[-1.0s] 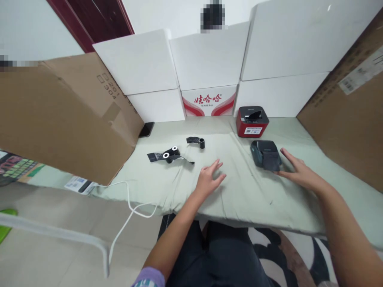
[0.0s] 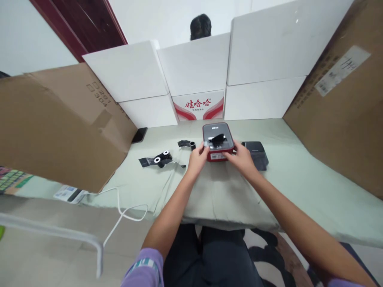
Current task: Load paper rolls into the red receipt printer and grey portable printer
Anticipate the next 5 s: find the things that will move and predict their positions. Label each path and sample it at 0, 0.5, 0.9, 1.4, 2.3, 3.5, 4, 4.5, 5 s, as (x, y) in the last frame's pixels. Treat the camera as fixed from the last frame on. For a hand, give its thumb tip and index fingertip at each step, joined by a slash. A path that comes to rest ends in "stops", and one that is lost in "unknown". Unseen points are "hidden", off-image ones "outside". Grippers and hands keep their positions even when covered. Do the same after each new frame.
red receipt printer: (218, 141) (213, 157) stops
white paper roll with dark tail: hidden hidden hidden hidden hidden (210, 148) (179, 151) stops
left hand: (209, 146)/(210, 141) (201, 158)/(199, 149) (201, 159)/(199, 146) (200, 159)/(199, 146) (201, 159)/(199, 144) (208, 151)/(214, 146) (179, 154)/(181, 149) (179, 153)/(190, 156) (278, 272)/outside
right hand: (223, 152)/(223, 140) (225, 147)/(225, 146) (225, 138)/(220, 140) stops

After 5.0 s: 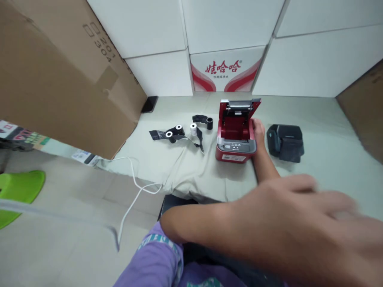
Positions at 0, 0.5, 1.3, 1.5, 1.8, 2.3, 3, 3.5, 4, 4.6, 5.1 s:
black paper roll: (209, 124) (209, 124) (209, 124) (208, 110) (220, 106) (234, 136) hidden hidden hidden hidden hidden
left hand: outside (298, 265)/(282, 255) (205, 126)/(214, 120) (208, 118)/(213, 114) (213, 102)/(210, 107) (229, 132)/(231, 134) (233, 139)/(232, 141) (220, 131)/(227, 118) (221, 132)/(226, 118) (226, 134)/(223, 119) (226, 135)/(223, 119)
right hand: (253, 117)/(247, 122) (253, 116)/(246, 123) (254, 116)/(246, 123) (254, 116)/(245, 123) (254, 116)/(246, 123) (254, 116)/(246, 122) (255, 119)/(250, 124) (246, 131)/(247, 113) (246, 131)/(247, 116) (248, 134)/(242, 119) (248, 135)/(243, 120)

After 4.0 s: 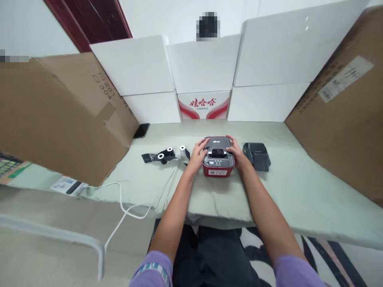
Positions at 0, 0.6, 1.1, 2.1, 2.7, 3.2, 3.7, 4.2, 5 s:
left hand: (207, 150)/(210, 139) (210, 152)/(207, 140) (210, 152)/(207, 140) (208, 152)/(205, 141) (208, 154)/(204, 142) (204, 153)/(202, 147) (201, 155)/(202, 148) (201, 156)/(202, 149) (204, 158)/(202, 148)

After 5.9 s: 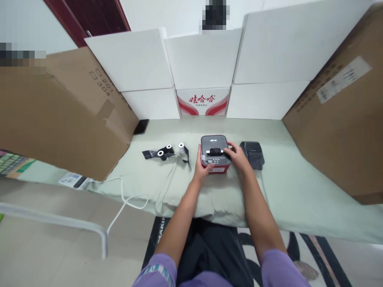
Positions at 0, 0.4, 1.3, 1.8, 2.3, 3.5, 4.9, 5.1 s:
grey portable printer: (253, 154) (253, 154) (250, 156) (213, 166) (213, 166) (213, 168) stops
red receipt printer: (215, 154) (227, 133) (240, 126) stops
left hand: (213, 163)/(201, 145) (231, 146)/(213, 123) (240, 169)/(242, 151) (212, 179)/(209, 157) (211, 178)/(208, 158) (213, 178)/(207, 161) stops
right hand: (223, 149)/(223, 143) (233, 132)/(232, 121) (257, 146)/(254, 144) (222, 155)/(223, 148) (225, 156)/(229, 147) (222, 157)/(230, 146) (222, 163)/(227, 146) (222, 163)/(224, 148)

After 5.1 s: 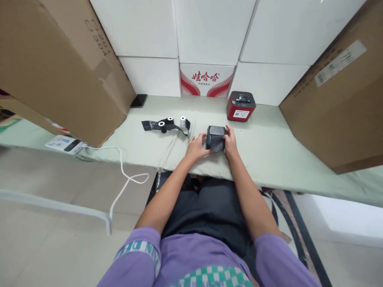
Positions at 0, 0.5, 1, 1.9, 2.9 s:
right hand: (223, 137)/(225, 124) (224, 132)/(224, 125) (222, 122)/(226, 127) (217, 126)/(218, 125) (221, 130)/(220, 126)

